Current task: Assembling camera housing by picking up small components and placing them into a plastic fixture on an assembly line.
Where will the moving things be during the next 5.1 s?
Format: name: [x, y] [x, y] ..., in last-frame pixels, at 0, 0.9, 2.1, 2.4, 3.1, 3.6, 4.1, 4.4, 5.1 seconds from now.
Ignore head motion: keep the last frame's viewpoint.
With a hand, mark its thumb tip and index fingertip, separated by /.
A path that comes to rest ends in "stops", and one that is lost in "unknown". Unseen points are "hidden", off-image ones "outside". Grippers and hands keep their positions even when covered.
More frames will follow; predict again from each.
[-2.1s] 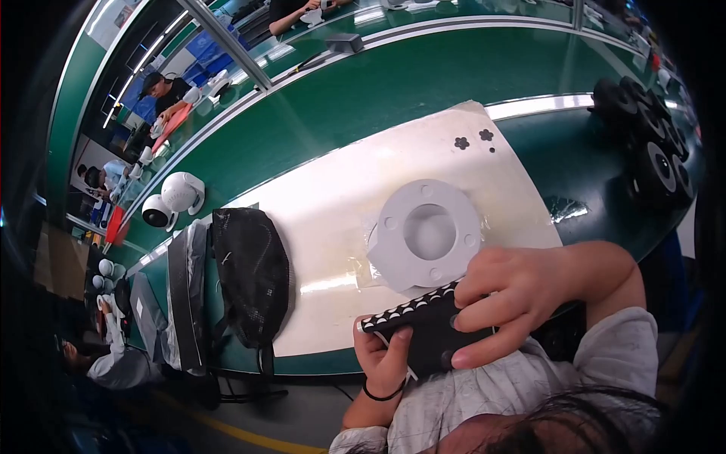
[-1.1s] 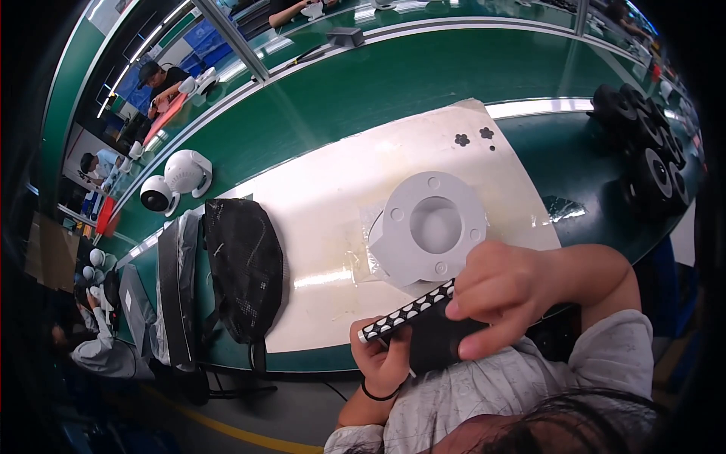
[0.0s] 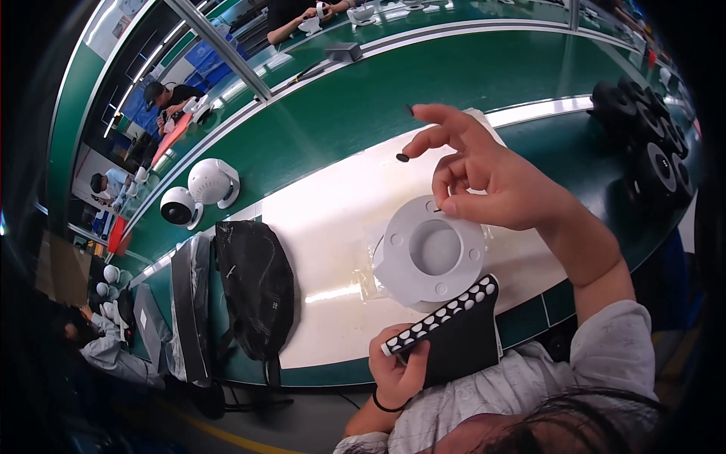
black sheet of adhesive pads: [454, 336] [453, 336] [452, 337] [450, 343] [439, 349] [433, 355] [445, 350] [424, 371] [443, 345]
small black round pad: [438, 210] [425, 213] hidden hidden hidden [416, 215] stops
small black round pad: [403, 158] [388, 179] [403, 239] [396, 242] [379, 250] stops
small black round pad: [411, 110] [386, 146] [372, 220] [390, 237] [438, 296] [432, 298] [425, 299] stops
left hand: [422, 343]/[399, 330] [420, 345]/[395, 329] [420, 343]/[399, 329] [418, 346]/[396, 330] [409, 350]/[384, 332] [398, 354]/[376, 336] [409, 347]/[385, 331] [392, 360]/[369, 347] [405, 351]/[380, 335]
right hand: [454, 199]/[415, 109] [458, 203]/[407, 143] [426, 246]/[378, 228] [439, 274]/[397, 257] [444, 319]/[441, 301] [448, 311]/[432, 308] [467, 308]/[451, 302] [443, 348]/[442, 344] [478, 279]/[475, 265]

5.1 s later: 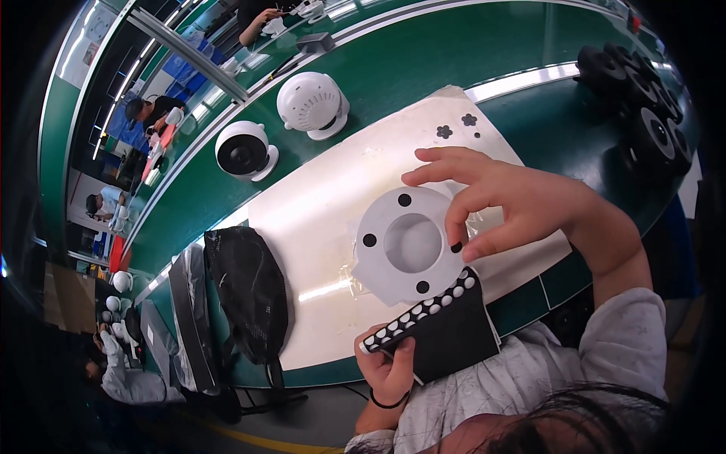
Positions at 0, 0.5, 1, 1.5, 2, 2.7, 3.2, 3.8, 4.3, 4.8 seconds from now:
black sheet of adhesive pads: [445, 331] [451, 325] [455, 321] [456, 321] [450, 319] [444, 317] [442, 313] [453, 316] [448, 318] [454, 330]
white camera housing: [408, 245] [408, 245] [408, 245] [416, 238] [478, 42] [535, 30] stops
white camera housing: [312, 104] [312, 104] [312, 104] [312, 104] [312, 104] [312, 104] [431, 37] [472, 139] [438, 220] [424, 217]
small black round pad: [456, 246] [464, 242] [468, 237] hidden hidden hidden hidden hidden hidden hidden
left hand: [406, 341]/[378, 327] [413, 335]/[383, 320] [417, 329]/[388, 315] [418, 328]/[385, 314] [417, 328]/[389, 314] [412, 327]/[381, 310] [405, 322]/[375, 302] [414, 321]/[385, 306] [415, 325]/[388, 317] [416, 331]/[389, 322]
right hand: [473, 261]/[468, 246] [487, 246]/[479, 240] [502, 241]/[475, 220] [465, 234]/[429, 198] [469, 77]/[462, 69] [426, 101]/[423, 96] [410, 99]/[418, 76] [435, 111]/[429, 121] [446, 185]/[442, 199] [478, 295]/[461, 279]

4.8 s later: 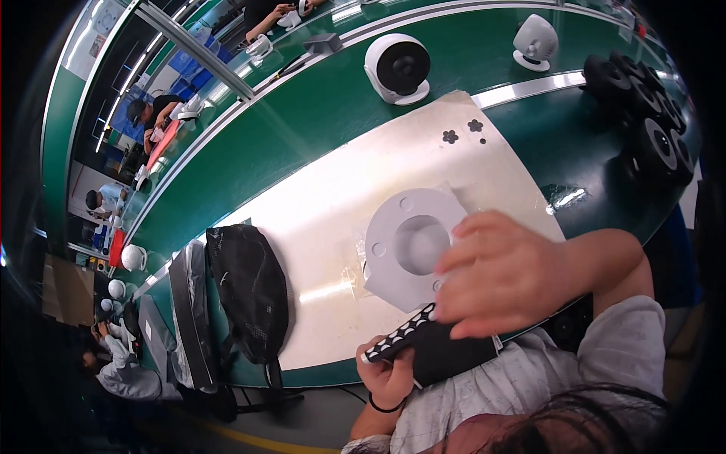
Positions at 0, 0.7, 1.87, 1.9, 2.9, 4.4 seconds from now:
black sheet of adhesive pads: [445, 348] [445, 348] [434, 351] [433, 351] [449, 331] [446, 331]
small black round pad: hidden hidden hidden hidden [392, 201] [384, 133]
left hand: [407, 347]/[380, 337] [412, 342]/[408, 337] [417, 345]/[405, 330] [417, 346]/[403, 330] [413, 339]/[394, 331] [405, 341]/[386, 333]
right hand: [467, 325]/[449, 310] [460, 322]/[459, 326] [443, 359]/[419, 395] [444, 363]/[420, 398] [462, 214]/[390, 210] [421, 194]/[393, 138]

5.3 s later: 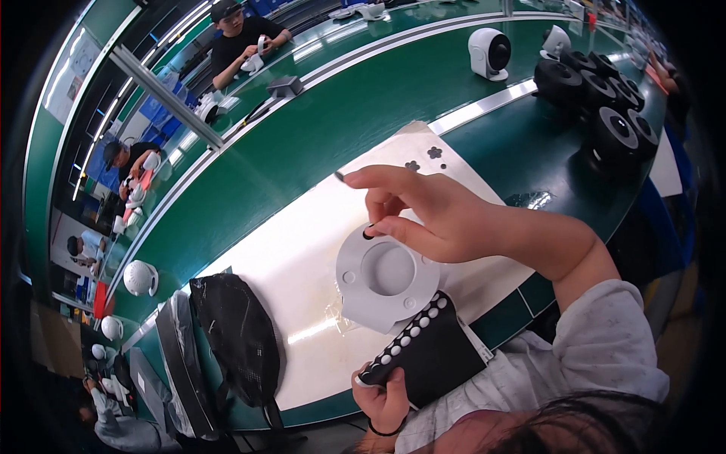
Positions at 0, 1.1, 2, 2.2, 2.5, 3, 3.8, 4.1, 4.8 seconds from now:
small black round pad: [339, 176] [308, 263] [313, 262] [315, 265] [319, 268] [335, 285] [359, 268] [417, 309] [420, 308]
right hand: [386, 230]/[349, 176] [373, 272]/[320, 268] [373, 274]/[322, 262] [372, 276]/[324, 264] [373, 275]/[328, 268] [385, 289]/[343, 289] [405, 297]/[375, 286] [433, 310]/[432, 302] [441, 318]/[437, 303]

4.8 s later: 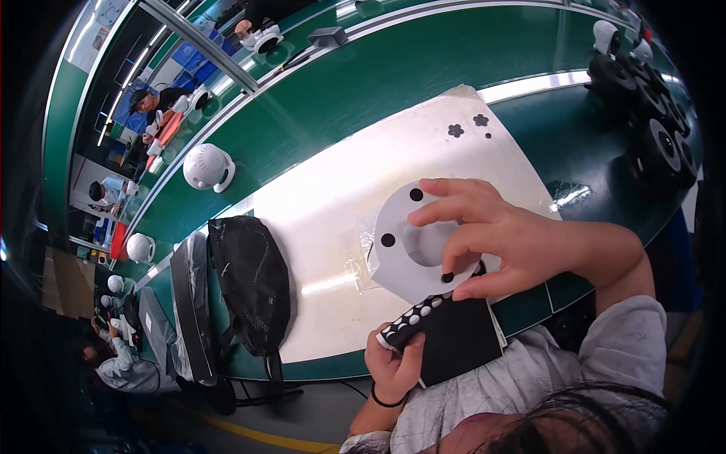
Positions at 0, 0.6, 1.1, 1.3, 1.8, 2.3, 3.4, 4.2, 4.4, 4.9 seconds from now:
white camera housing: [424, 241] [424, 241] [424, 241] [424, 241] [424, 241] [424, 241] [424, 241] [437, 225] [452, 173] [500, 45]
small black round pad: [416, 194] [416, 194] [416, 194] [416, 194] [416, 194] [416, 194] [416, 194] [411, 183] [428, 124] hidden
small black round pad: [388, 239] [388, 239] [388, 239] [388, 239] [388, 239] [388, 239] [388, 239] [386, 231] [402, 165] hidden
small black round pad: [447, 277] [445, 279] [445, 279] [445, 279] [445, 279] [445, 279] [445, 279] [450, 266] [470, 207] hidden
right hand: [467, 292]/[465, 275] [467, 293]/[466, 274] [452, 290]/[451, 273] [456, 293]/[453, 276] [436, 326]/[435, 331] [468, 318]/[466, 317] [500, 244]/[486, 228] [464, 222]/[444, 219] [479, 165]/[457, 167] [485, 74]/[486, 69]

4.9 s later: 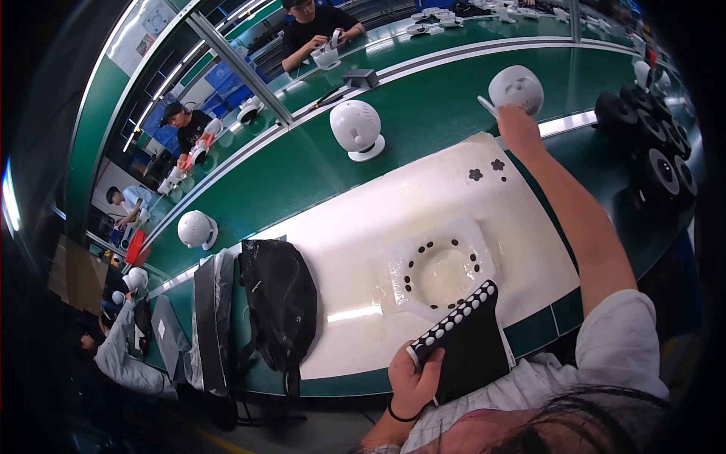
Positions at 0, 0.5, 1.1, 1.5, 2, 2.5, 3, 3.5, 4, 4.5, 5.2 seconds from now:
black sheet of adhesive pads: [465, 344] [462, 342] [465, 338] [462, 339] [459, 344] [465, 351] [459, 375] [440, 362] [445, 358] [441, 359] [442, 367]
white camera housing: [514, 93] [494, 92] [515, 87] stops
white camera housing: [356, 128] [356, 128] [356, 128] [396, 104] [410, 185] [439, 267] [439, 261] stops
small black round pad: hidden hidden hidden hidden hidden hidden hidden [416, 332] [408, 320] [423, 310] [410, 341]
left hand: [436, 349]/[429, 346] [432, 349]/[425, 341] [435, 350]/[428, 346] [432, 350]/[423, 341] [430, 352]/[419, 344] [434, 356]/[423, 347] [434, 355]/[424, 341] [403, 374]/[391, 351] [417, 365]/[390, 349] [401, 376]/[387, 360] [406, 376]/[392, 366]
right hand: [502, 120]/[502, 114] [498, 134]/[495, 131] [388, 169]/[390, 149] [397, 155]/[397, 136] [434, 145]/[437, 140] [442, 235]/[437, 221] [440, 353]/[435, 350] [472, 352]/[425, 334] [468, 331]/[414, 325] [476, 334]/[438, 319] [462, 346]/[417, 342]

